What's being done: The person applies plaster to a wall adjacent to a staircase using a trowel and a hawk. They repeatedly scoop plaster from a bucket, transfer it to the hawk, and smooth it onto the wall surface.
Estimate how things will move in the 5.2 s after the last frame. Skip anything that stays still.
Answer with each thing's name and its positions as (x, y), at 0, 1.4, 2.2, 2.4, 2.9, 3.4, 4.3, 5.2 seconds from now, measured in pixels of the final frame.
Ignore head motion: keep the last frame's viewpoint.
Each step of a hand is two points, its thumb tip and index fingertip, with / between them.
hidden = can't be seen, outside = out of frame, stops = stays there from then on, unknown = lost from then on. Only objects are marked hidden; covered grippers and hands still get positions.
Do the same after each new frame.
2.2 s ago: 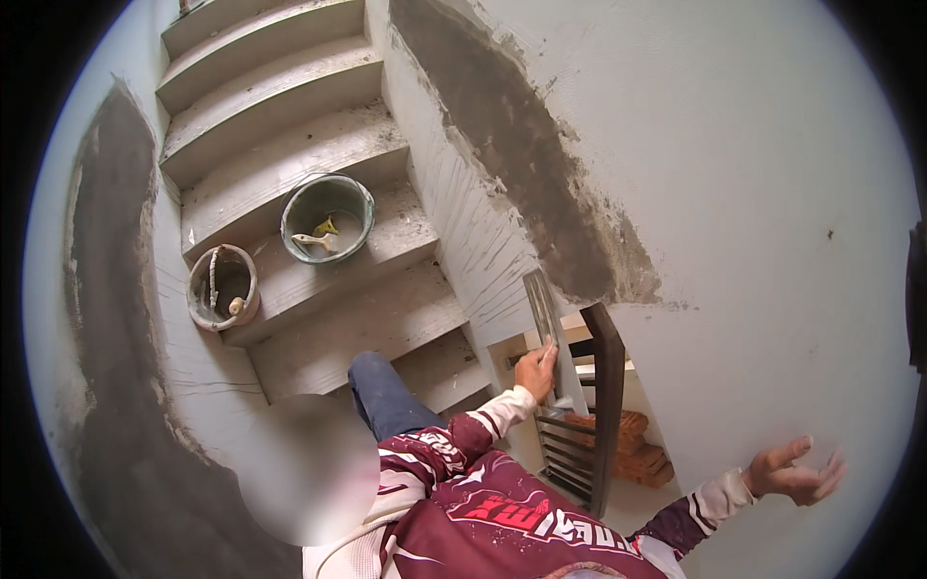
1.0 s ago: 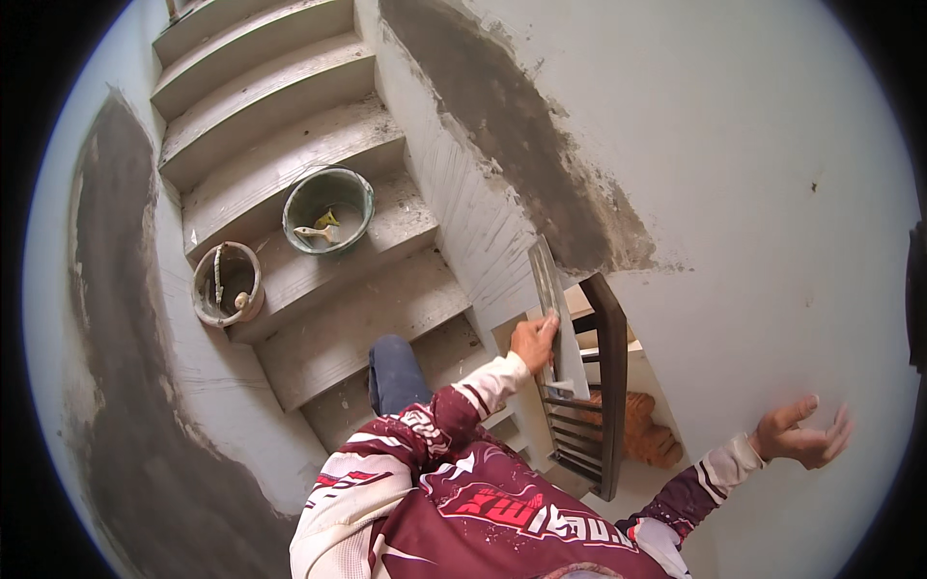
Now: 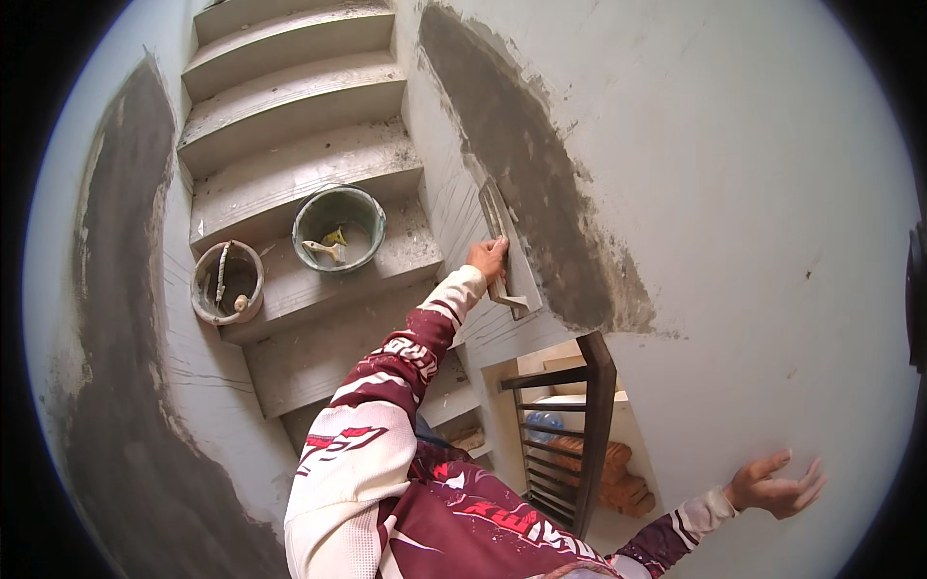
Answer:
rectangular plastering float: (510, 249) (455, 137) (392, 297) (377, 399) (356, 442) (293, 385) (262, 349) (248, 320)
green bucket with brush inside: (339, 230) (339, 230) (339, 230) (339, 230) (339, 230) (339, 230) (339, 230) (223, 163)
left hand: (505, 238)/(509, 254) (452, 128)/(455, 145) (384, 292)/(387, 303) (364, 393)/(371, 400) (346, 457)/(355, 450) (290, 391)/(295, 384) (264, 350)/(260, 344) (261, 312)/(252, 311)
right hand: (797, 450)/(817, 459) (784, 459)/(813, 478) (647, 487)/(655, 490) (454, 480)/(463, 471) (442, 446)/(454, 451) (389, 317)/(390, 321) (322, 154)/(314, 162) (217, 126)/(214, 139)

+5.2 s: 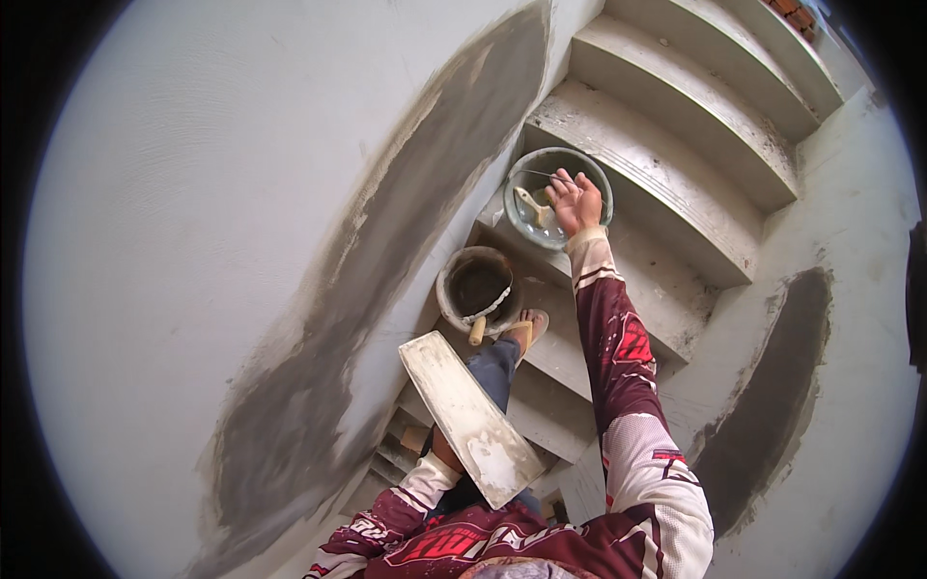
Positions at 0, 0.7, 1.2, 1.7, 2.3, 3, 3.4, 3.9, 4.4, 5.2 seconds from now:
rectangular plastering float: (468, 417) (452, 431) (434, 459) (427, 459) (419, 427) (582, 387) (598, 376) (575, 397) (571, 380) (561, 378)
grey plaster bucket: (479, 291) (479, 291) (482, 287) (501, 290) (602, 374) (622, 376) stops
small wooden-handled trowel: (478, 329) (478, 329) hidden hidden hidden (588, 388) (596, 395) (596, 399) (605, 399) (601, 392)
left hand: (481, 431)/(476, 405) (454, 436)/(455, 414) (432, 468)/(440, 454) (414, 459)/(434, 448) (407, 425)/(423, 408) (578, 394)/(583, 387) (595, 373)/(589, 373) (580, 392)/(568, 393) (575, 373)/(566, 374) (562, 366)/(554, 362)
right hand: (577, 175)/(564, 173) (475, 254)/(472, 258) (448, 249)/(448, 255) (495, 279)/(492, 285) (601, 337)/(597, 345) (595, 382)/(608, 391) (592, 400)/(584, 410) (593, 411)/(597, 412) (603, 412)/(605, 413) (596, 405)/(601, 408)

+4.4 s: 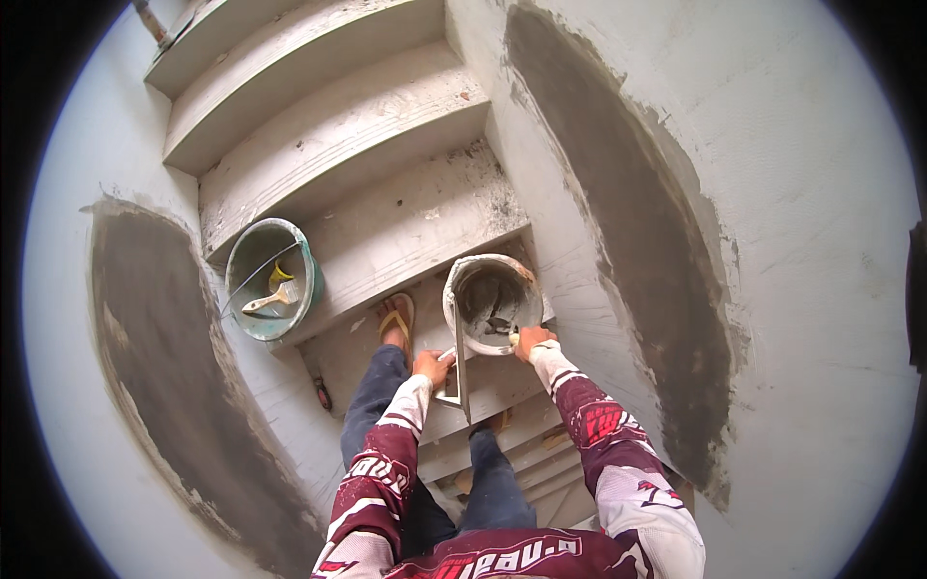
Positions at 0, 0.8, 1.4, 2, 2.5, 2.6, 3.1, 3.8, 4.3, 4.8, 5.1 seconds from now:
rectangular plastering float: (459, 362) (453, 367) (465, 363) (472, 346) (486, 344) (483, 347) (473, 323) (471, 232) (476, 92) (529, 40) (561, 37)
small wooden-handled trowel: (508, 333) (499, 335) (506, 345) (534, 366) (536, 372) (538, 377) (523, 345) (507, 343) stops
left hand: (453, 356)/(451, 363) (441, 362)/(435, 363) (456, 361)/(456, 363) (453, 344)/(466, 343) (470, 339)/(487, 326) (460, 342)/(482, 329) (459, 338)/(472, 326) (463, 250)/(477, 243) (457, 84)/(479, 90) (525, 50)/(518, 45) (554, 59)/(537, 47)
right hand: (520, 343)/(525, 338) (507, 347)/(516, 341) (507, 360)/(512, 347) (546, 403)/(544, 389) (533, 415)/(547, 398) (537, 422)/(550, 404) (533, 361)/(527, 361) (616, 420)/(632, 402) (815, 410)/(845, 431) (851, 386)/(881, 424) (848, 391)/(879, 429)

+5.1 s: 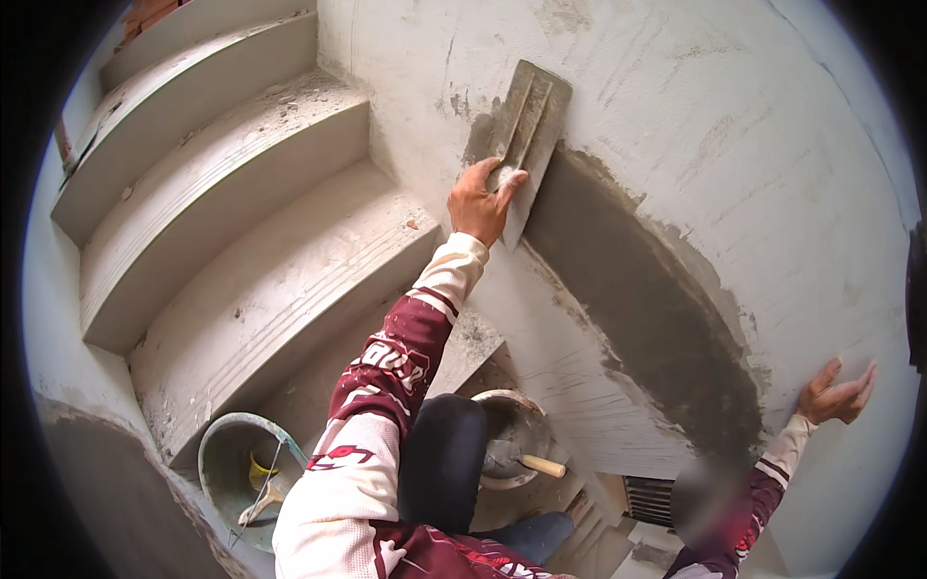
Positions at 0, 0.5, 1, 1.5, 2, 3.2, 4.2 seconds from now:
rectangular plastering float: (526, 148) (518, 168) (523, 167) (631, 288) (487, 146) (549, 197) (576, 220)
left hand: (526, 175)/(497, 162) (519, 193)/(498, 181) (516, 187)/(498, 176) (609, 308)/(596, 282) (489, 166)/(464, 156) (538, 218)/(523, 207) (566, 245)/(542, 230)

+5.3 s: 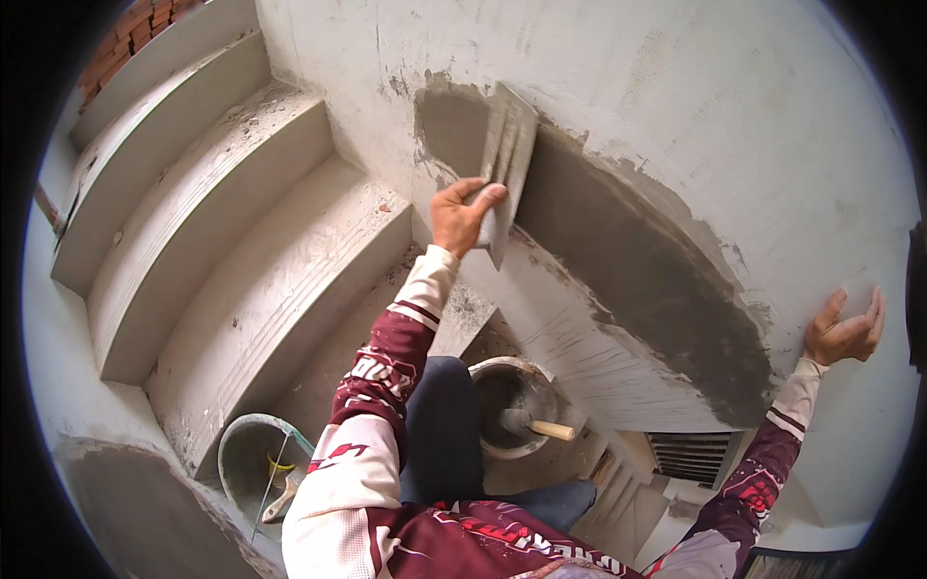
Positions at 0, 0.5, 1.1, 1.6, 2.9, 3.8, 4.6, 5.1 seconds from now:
rectangular plastering float: (505, 171) (607, 244) (600, 250) (426, 165) (405, 125) (595, 230) (690, 376) (456, 177)
left hand: (501, 190)/(492, 184) (597, 272)/(578, 256) (580, 284)/(564, 263) (426, 174)/(421, 176) (399, 126)/(400, 131) (580, 255)/(559, 241) (672, 393)/(661, 370) (456, 187)/(455, 188)
right hand: (850, 284)/(875, 285) (840, 277)/(872, 284) (842, 276)/(879, 284) (843, 281)/(872, 284) (842, 284)/(870, 284) (840, 280)/(871, 287) stops

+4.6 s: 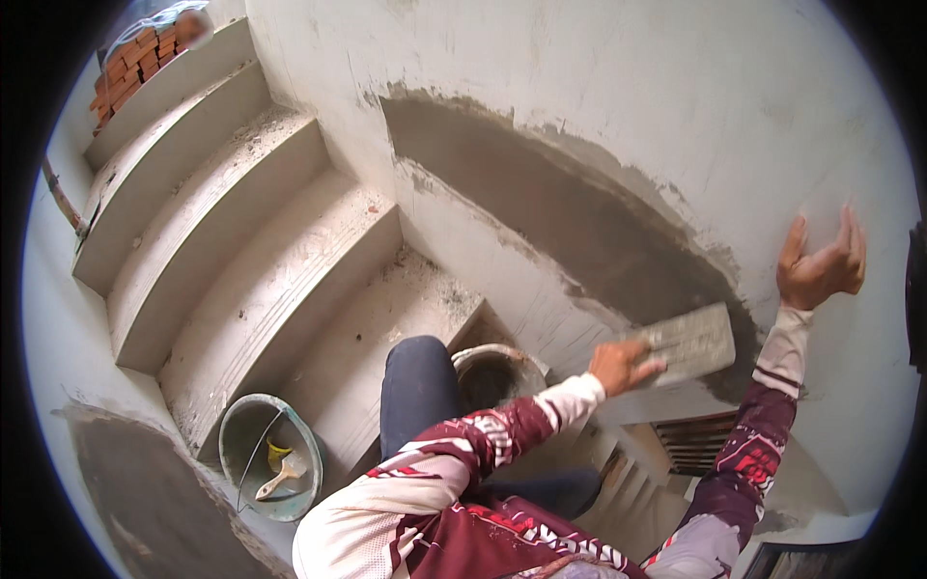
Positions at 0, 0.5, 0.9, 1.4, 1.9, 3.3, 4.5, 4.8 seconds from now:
rectangular plastering float: (678, 349) (430, 171) (390, 135) (501, 168) (628, 229) (404, 144) (722, 373) (658, 450)
left hand: (659, 368)/(647, 346) (430, 179)/(431, 182) (385, 128)/(389, 138) (496, 182)/(490, 181) (621, 256)/(593, 245) (392, 150)/(399, 162) (701, 373)/(688, 382) (644, 433)/(644, 441)
right hand: (803, 213)/(841, 207) (807, 215)/(845, 207) (811, 218)/(848, 208) (812, 213)/(851, 208) (814, 222)/(860, 223) (854, 289)/(890, 287) (829, 294)/(868, 270) (803, 369)/(830, 339)

